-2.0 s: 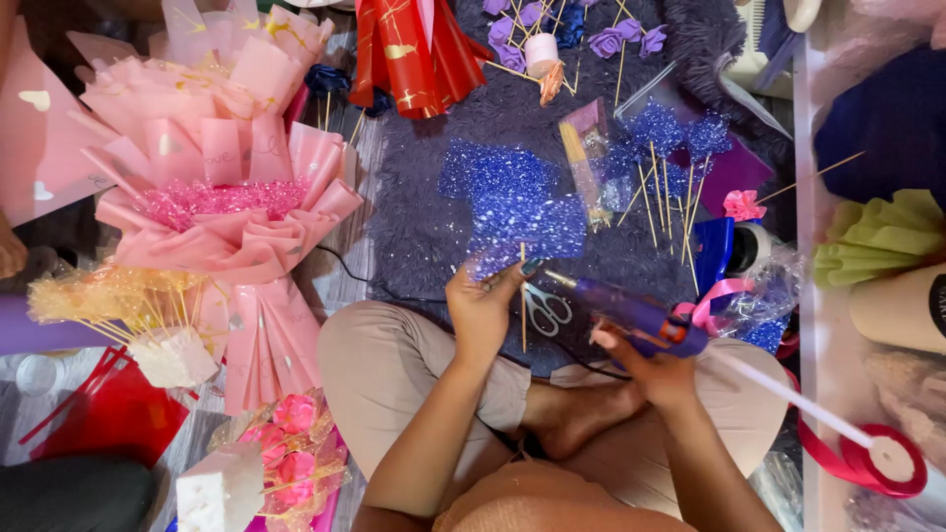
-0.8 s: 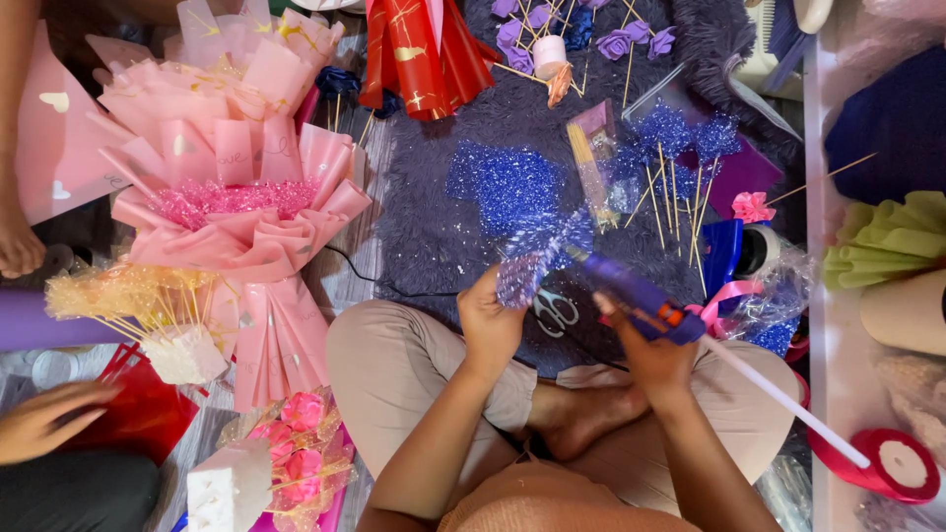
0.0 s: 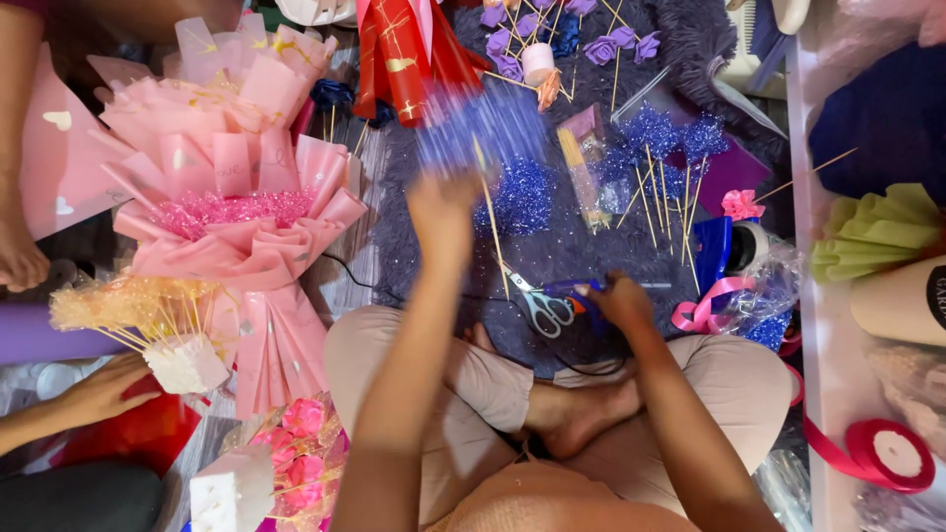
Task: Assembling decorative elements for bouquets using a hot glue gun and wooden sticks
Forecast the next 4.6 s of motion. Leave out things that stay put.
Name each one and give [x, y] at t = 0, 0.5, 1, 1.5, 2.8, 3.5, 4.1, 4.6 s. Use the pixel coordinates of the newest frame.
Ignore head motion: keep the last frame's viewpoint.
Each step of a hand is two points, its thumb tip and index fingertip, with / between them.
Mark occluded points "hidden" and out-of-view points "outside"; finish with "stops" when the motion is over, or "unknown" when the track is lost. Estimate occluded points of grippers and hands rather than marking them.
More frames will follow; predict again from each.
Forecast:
blue glitter mesh piece: [479, 130] [472, 38] [583, 224] [591, 248] [585, 249] [588, 256] [586, 270] [579, 275]
thin wooden stick: [492, 222] [496, 155] [563, 305] [554, 315] [554, 287] [564, 289] [549, 323] [550, 328]
left hand: [485, 177]/[470, 170] [470, 89]/[470, 93] [580, 266]/[571, 248] [585, 277]/[573, 257] [568, 279]/[561, 265] [572, 285]/[564, 268] [578, 296]/[573, 282] [568, 289]/[564, 285]
right hand: [584, 287]/[606, 277] [610, 303]/[623, 291] [618, 259]/[636, 232] [616, 261]/[631, 254] [640, 271]/[649, 233] [605, 280]/[608, 274] [594, 289]/[600, 275] [588, 296]/[593, 288]

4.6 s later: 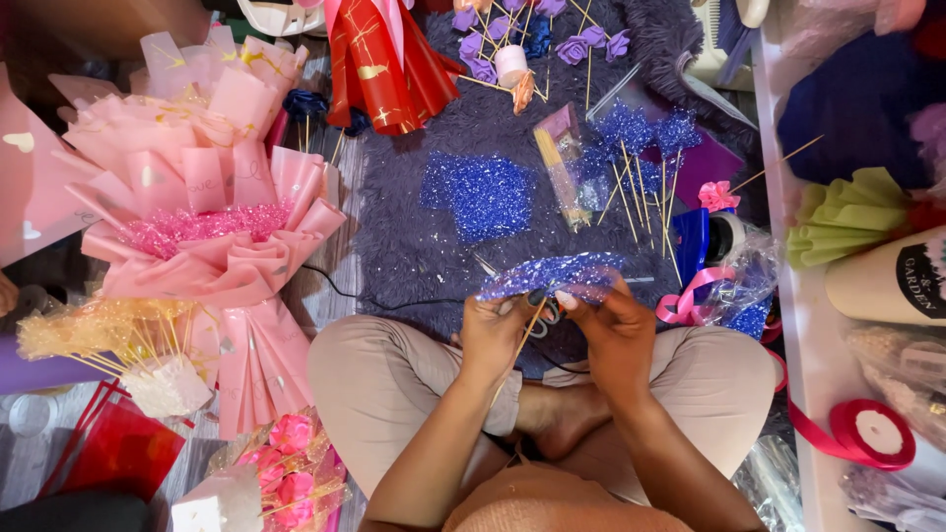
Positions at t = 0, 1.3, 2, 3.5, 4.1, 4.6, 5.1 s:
blue glitter mesh piece: [553, 276] [560, 276] [564, 290] [514, 265] [516, 260] [524, 250] [523, 255]
left hand: [544, 291]/[539, 287] [542, 297]/[543, 293] [539, 296]/[548, 301] [520, 282]/[507, 264] [511, 285]/[509, 278] [500, 270]/[513, 280] [517, 276]/[517, 273]
right hand: [562, 297]/[567, 289] [551, 309]/[560, 303] [568, 255]/[570, 248] [529, 327]/[521, 332] [536, 335]/[527, 336] stops

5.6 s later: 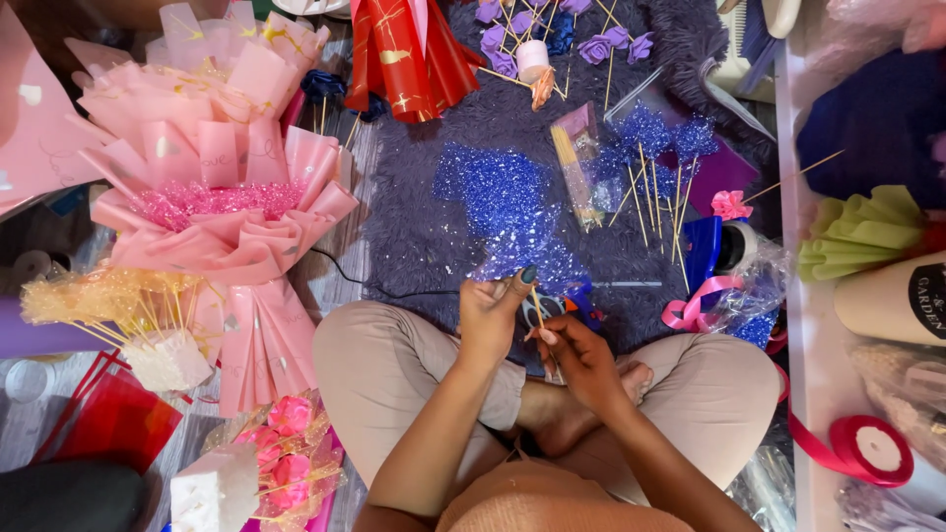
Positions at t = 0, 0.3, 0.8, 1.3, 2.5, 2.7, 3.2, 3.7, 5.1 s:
blue glitter mesh piece: [528, 257] [531, 251] [534, 258] [668, 166] [631, 137] stops
thin wooden stick: [544, 328] [542, 325] [539, 321] [650, 252] [645, 196] stops
left hand: [528, 281]/[522, 271] [532, 264]/[532, 261] [530, 275]/[523, 263] [492, 316]/[493, 308] [350, 212]/[322, 174] [314, 199]/[286, 159] [358, 210]/[350, 166] [452, 214]/[451, 216] [471, 235]/[468, 206]
right hand: [546, 332]/[532, 334] [547, 329]/[533, 330] [535, 343]/[529, 334] [641, 293]/[638, 306] [647, 270]/[648, 262] [647, 269]/[648, 263] [647, 275]/[646, 270] [644, 278]/[642, 272] [604, 281]/[618, 252]

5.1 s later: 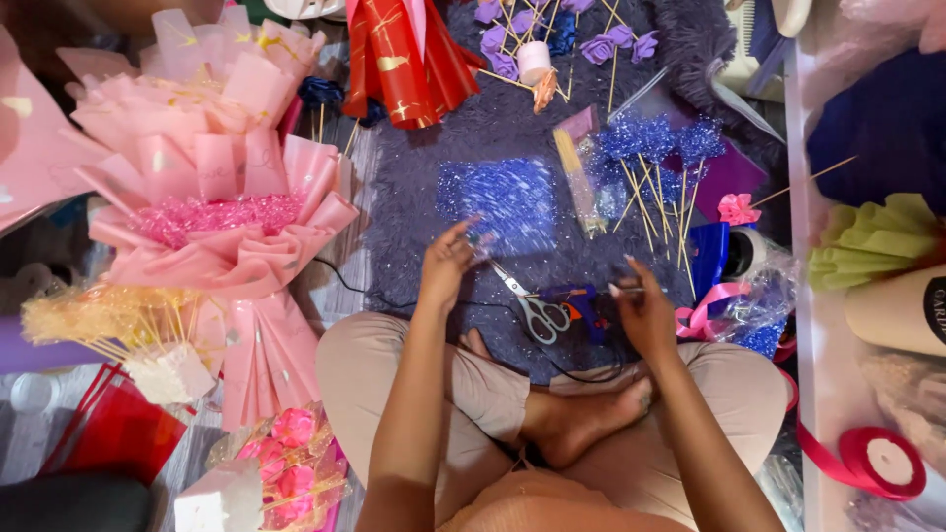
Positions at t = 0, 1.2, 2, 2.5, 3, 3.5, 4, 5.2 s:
blue glitter mesh piece: [507, 210] [568, 338] [575, 328] [568, 309] [566, 316] [588, 312] [558, 294] [459, 255]
left hand: [476, 246]/[473, 215] [563, 317]/[575, 272] [546, 302]/[562, 296] [553, 336]/[541, 260] [538, 321]/[532, 267] [565, 344]/[561, 303] [560, 326]/[541, 299] [459, 274]/[449, 269]
right hand: [612, 291]/[627, 261] [615, 356]/[603, 348] [598, 327]/[627, 342] [588, 318]/[613, 333] [604, 309]/[624, 306] [614, 316]/[639, 316] [593, 292]/[633, 274] [631, 263]/[628, 261]

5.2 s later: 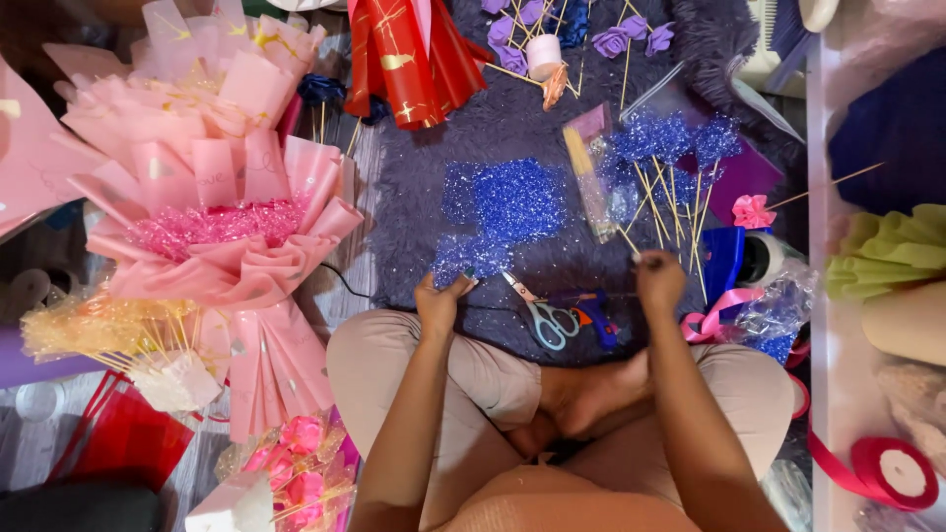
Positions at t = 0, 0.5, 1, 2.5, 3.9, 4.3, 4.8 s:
blue hot glue gun: [587, 307] [587, 307] [587, 307] [587, 307] [587, 307] [583, 295] [595, 277]
blue glitter mesh piece: [470, 257] [471, 252] [371, 226] [540, 257] [549, 264] [524, 259] [500, 267]
thin wooden stick: [624, 236] [670, 311] [574, 408] [558, 339] [546, 336] [522, 321] [505, 322]
left hand: [469, 276]/[459, 270] [471, 270]/[460, 266] [356, 241]/[313, 203] [542, 284]/[529, 276] [553, 305]/[538, 295] [531, 293]/[510, 271] [514, 289]/[493, 273]
right hand: [645, 261]/[642, 259] [719, 302]/[731, 300] [591, 356]/[590, 341] [552, 334]/[547, 322] [542, 329]/[537, 327] [572, 304]/[608, 301] [578, 297]/[592, 297]

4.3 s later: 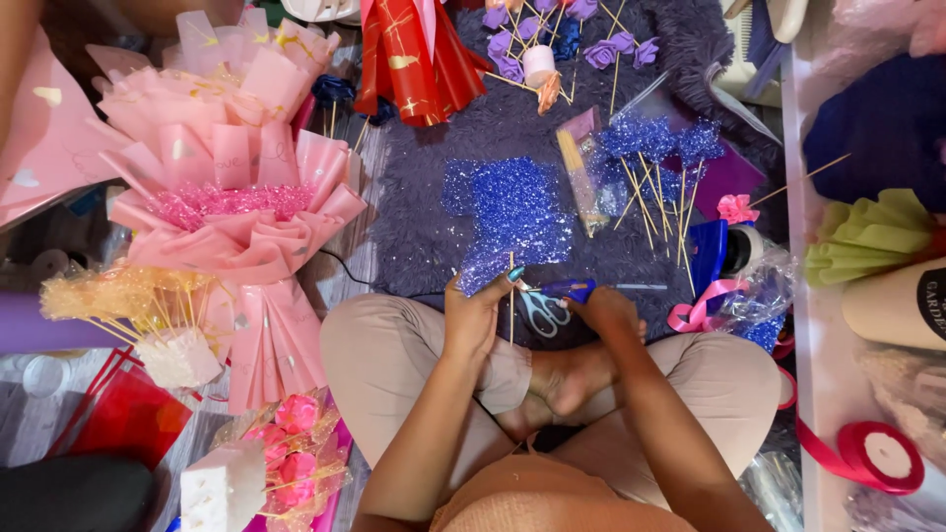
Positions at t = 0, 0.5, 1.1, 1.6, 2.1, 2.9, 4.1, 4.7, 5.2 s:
blue hot glue gun: [573, 293] [585, 274] [605, 315] [612, 309] [629, 276] [598, 310] stops
blue glitter mesh piece: [514, 245] [491, 248] [522, 249] [535, 256] [520, 250] [529, 251] [565, 256] [568, 263] [571, 268]
thin wooden stick: [511, 303] [495, 300] [509, 306] [522, 313] [509, 311] [520, 311] [543, 316] stops
left hand: [521, 277]/[501, 257] [503, 268]/[485, 254] [525, 278]/[507, 263] [542, 283]/[523, 270] [525, 283]/[505, 269] [537, 280]/[521, 265] [564, 288]/[551, 269] [564, 287]/[554, 274] [573, 293]/[563, 283]
right hand: [563, 302]/[598, 301] [570, 295]/[583, 296] [564, 330]/[590, 307] [574, 319]/[597, 311] [597, 287]/[628, 283] [578, 271]/[615, 244] [589, 287]/[592, 277] [581, 281]/[582, 268] [577, 289]/[589, 276]

